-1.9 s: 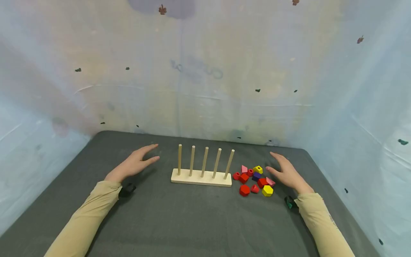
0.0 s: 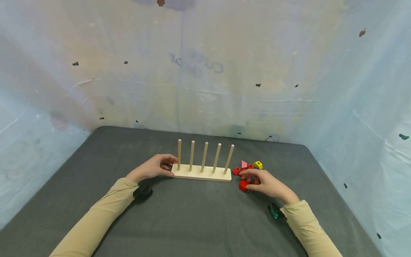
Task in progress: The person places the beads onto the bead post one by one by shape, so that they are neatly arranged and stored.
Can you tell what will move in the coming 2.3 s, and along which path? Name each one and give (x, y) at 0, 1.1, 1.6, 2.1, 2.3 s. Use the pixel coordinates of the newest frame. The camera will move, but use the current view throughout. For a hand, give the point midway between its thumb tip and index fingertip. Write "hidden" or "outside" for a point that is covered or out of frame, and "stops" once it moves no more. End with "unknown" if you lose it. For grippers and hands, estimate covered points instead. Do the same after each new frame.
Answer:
red hexagonal bead: (243, 186) (247, 187) (249, 176) (246, 150) (240, 141)
right hand: (241, 183) (243, 188) (244, 178) (241, 152) (235, 142)

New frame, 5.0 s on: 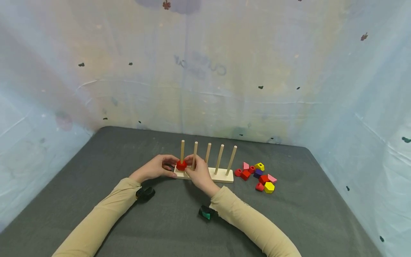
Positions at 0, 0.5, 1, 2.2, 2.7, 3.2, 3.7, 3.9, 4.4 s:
yellow hexagonal bead: (269, 188) (269, 188) (269, 188) (269, 188) (269, 188) (269, 187) (270, 190) (270, 192) (263, 162)
right hand: (182, 165) (185, 164) (201, 169) (268, 172) (269, 183) (266, 185) (267, 190) (267, 193) (260, 164)

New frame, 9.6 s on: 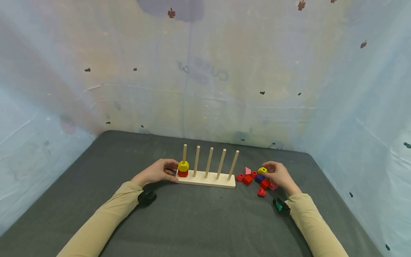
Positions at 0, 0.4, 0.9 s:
yellow hexagonal bead: (263, 171) (263, 163) (248, 136)
right hand: (260, 171) (261, 163) (245, 135)

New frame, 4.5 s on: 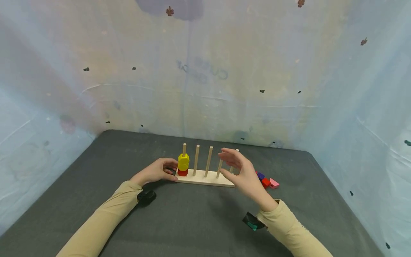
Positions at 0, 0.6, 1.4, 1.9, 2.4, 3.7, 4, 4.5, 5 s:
red cube bead: hidden (247, 179) (247, 178) (248, 180) (252, 169) (225, 136) (210, 140) (201, 142) (198, 146)
right hand: (218, 161) (246, 165) (244, 176) (245, 179) (250, 169) (225, 137) (209, 140) (200, 142) (195, 146)

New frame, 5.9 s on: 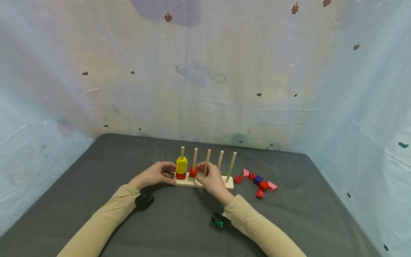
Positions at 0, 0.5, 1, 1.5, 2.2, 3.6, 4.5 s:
right hand: (193, 172) (195, 172) (207, 176) (237, 177) (259, 181) (260, 187) (261, 181)

